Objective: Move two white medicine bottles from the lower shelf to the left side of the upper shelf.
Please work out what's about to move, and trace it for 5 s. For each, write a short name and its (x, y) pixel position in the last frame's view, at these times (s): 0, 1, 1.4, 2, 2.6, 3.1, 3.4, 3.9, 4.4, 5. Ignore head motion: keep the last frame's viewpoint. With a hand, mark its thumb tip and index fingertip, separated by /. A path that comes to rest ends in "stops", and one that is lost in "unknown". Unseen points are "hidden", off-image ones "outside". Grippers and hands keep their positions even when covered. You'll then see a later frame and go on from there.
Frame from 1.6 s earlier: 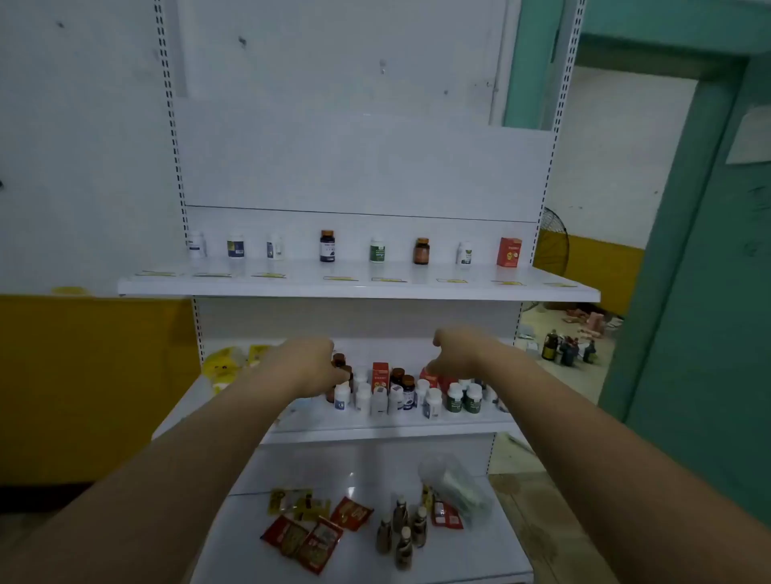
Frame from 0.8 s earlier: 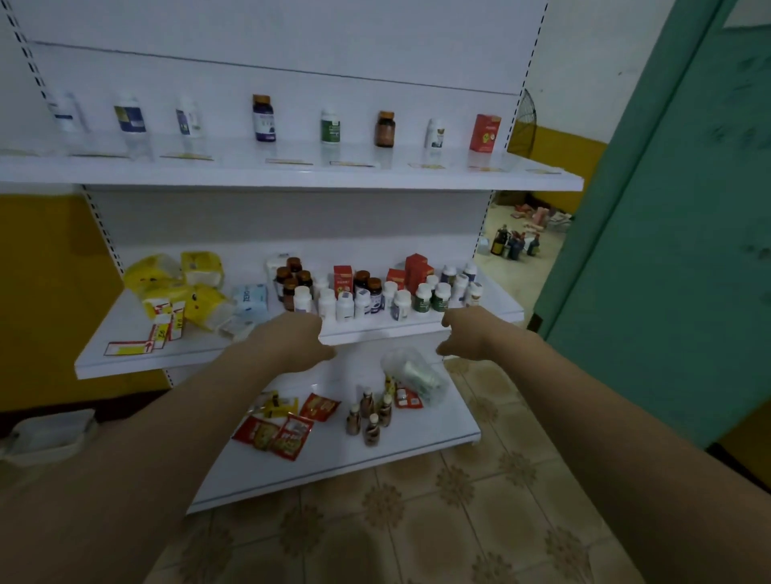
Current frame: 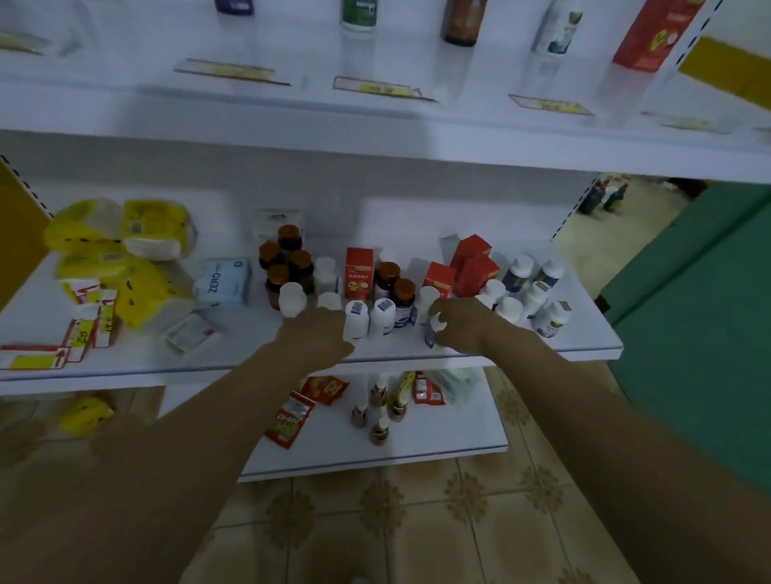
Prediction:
white bottle with blue stripe: (355, 320) (361, 310) (339, 281) (115, 86) hidden outside outside outside outside outside
white bottle with blue stripe: (383, 317) (402, 302) (386, 278) (292, 67) hidden outside outside outside outside outside
left hand: (351, 342)/(338, 318) (366, 308)/(363, 283) (338, 235)/(359, 236) outside/(204, 26) unknown
right hand: (436, 334)/(432, 312) (391, 297)/(408, 290) (376, 218)/(370, 247) outside unknown

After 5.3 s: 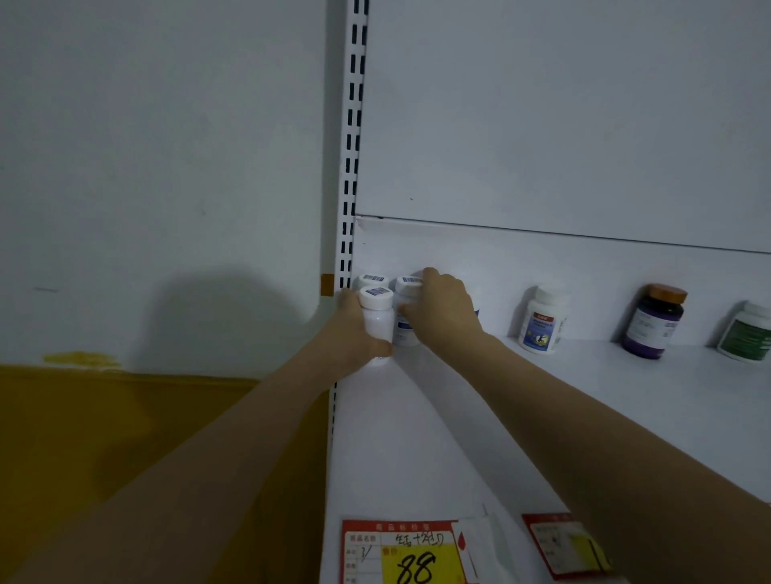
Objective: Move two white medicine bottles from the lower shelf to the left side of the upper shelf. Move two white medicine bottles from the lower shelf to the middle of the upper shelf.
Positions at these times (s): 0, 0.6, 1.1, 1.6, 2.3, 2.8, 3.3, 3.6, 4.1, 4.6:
left hand: (391, 345)/(360, 292) (407, 378)/(368, 327) outside/(725, 521) outside outside outside outside outside unknown
right hand: (409, 300)/(421, 281) (493, 389)/(493, 357) outside outside outside outside outside outside outside outside

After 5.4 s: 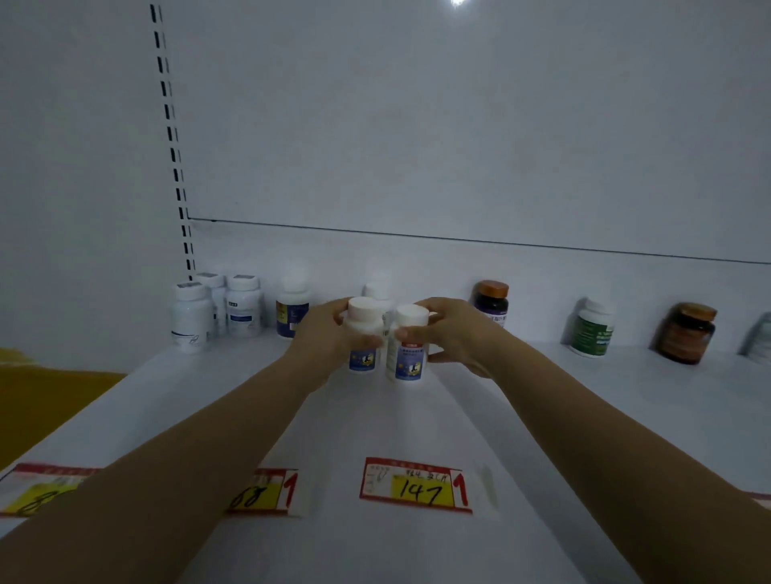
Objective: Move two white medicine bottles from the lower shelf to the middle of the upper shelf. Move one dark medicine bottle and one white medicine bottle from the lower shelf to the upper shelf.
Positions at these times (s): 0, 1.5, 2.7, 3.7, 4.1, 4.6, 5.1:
white bottle with blue picture label: (363, 335) (380, 322) (374, 326) stops
white bottle with blue picture label: (408, 343) (412, 315) (405, 308) stops
left hand: (381, 348)/(377, 310) (404, 359)/(339, 296) outside outside outside outside unknown
right hand: (396, 337)/(402, 316) (410, 316)/(432, 317) outside outside outside outside unknown

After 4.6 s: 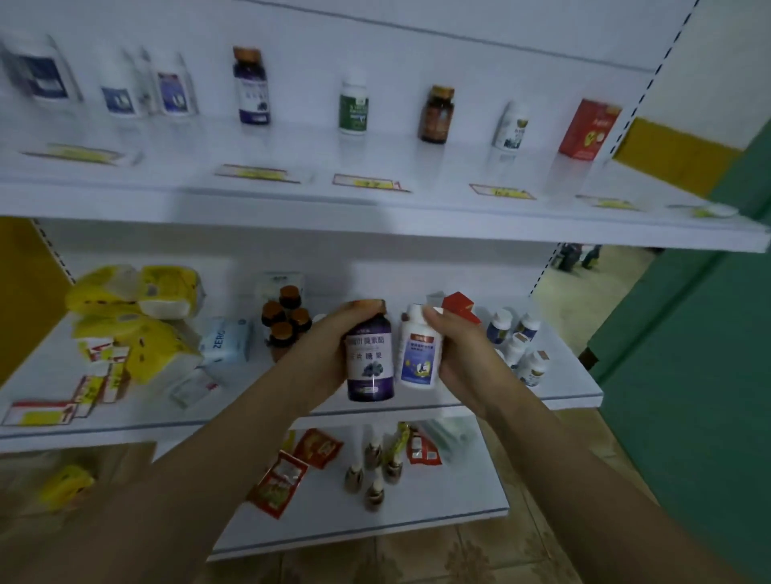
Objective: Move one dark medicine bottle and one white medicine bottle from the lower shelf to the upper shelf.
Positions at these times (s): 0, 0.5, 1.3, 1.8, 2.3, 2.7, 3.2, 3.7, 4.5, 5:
dark purple bottle with orange cap: (370, 352) (197, 198) (136, 71) (19, 50) (4, 45) (17, 53) (132, 51) (299, 75) (284, 96) (280, 91)
white bottle with blue picture label: (419, 348) (343, 164) (230, 73) (161, 93) stops
left hand: (387, 310)/(389, 314) (231, 94)/(242, 123) (184, 63)/(174, 29) (57, 40)/(46, 14) (41, 42)/(30, 16) (52, 50)/(44, 21) (162, 42)/(161, 20) (316, 47)/(305, 47) (245, 125)/(231, 107) (249, 125)/(239, 109)
right hand: (418, 314)/(404, 317) (357, 79)/(309, 109) (208, 7)/(203, 32) (138, 61)/(143, 64) (146, 70)/(165, 62) (145, 68)/(169, 58) (209, 87)/(233, 85) (295, 84)/(300, 64) (277, 105)/(295, 90) (277, 107)/(302, 91)

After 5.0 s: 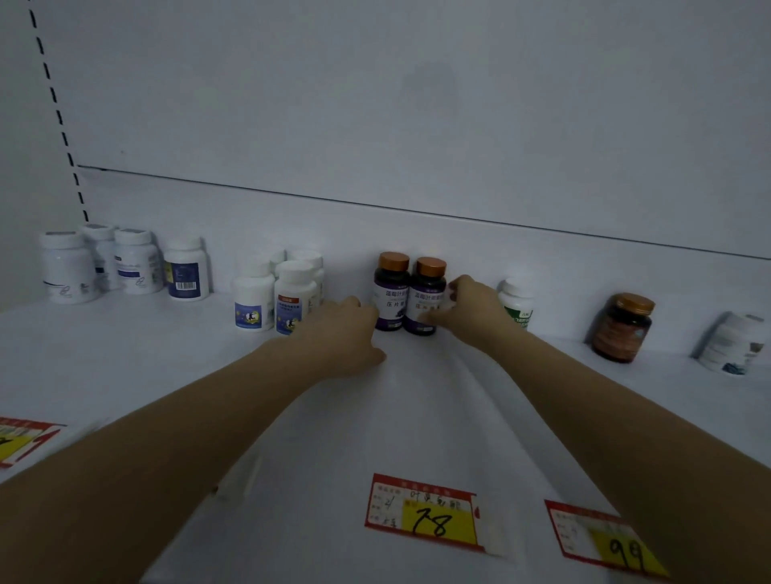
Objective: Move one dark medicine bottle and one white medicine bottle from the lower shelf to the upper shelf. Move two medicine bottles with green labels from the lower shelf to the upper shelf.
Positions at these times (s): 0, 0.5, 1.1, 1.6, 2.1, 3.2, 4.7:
white bottle with green label: hidden outside outside outside outside hidden (537, 338)
white bottle with green label: hidden outside outside outside outside hidden (580, 342)
left hand: (388, 347)/(374, 317) (518, 462)/(468, 393) outside unknown
right hand: (420, 316)/(447, 292) (643, 435)/(647, 391) outside outside outside unknown

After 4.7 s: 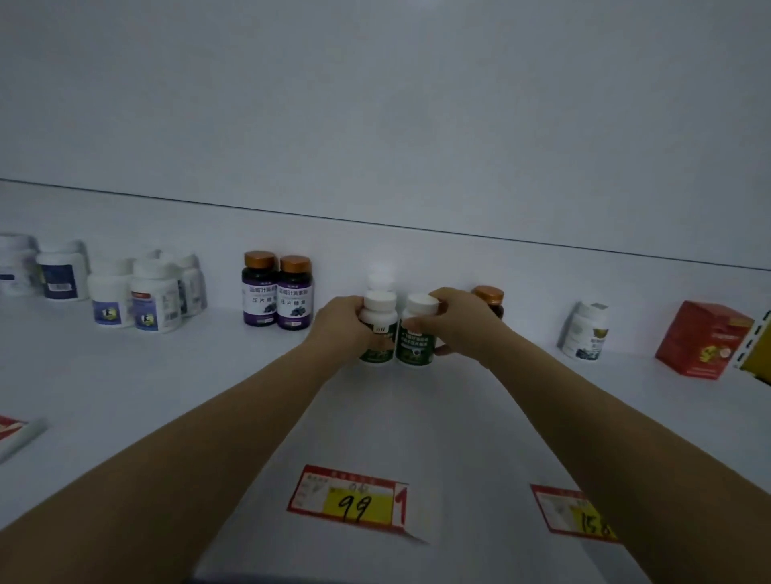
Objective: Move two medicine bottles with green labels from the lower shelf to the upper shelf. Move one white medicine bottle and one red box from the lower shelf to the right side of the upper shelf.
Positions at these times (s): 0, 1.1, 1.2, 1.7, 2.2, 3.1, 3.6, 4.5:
white bottle with green label: (417, 330) (416, 308) (414, 309) stops
left hand: (395, 345)/(382, 311) (393, 362)/(370, 324) (387, 365)/(358, 319) (584, 521)/(489, 444) outside outside outside unknown
right hand: (403, 322)/(418, 310) (402, 320)/(432, 277) (413, 326)/(437, 291) (662, 510)/(651, 442) outside outside outside unknown

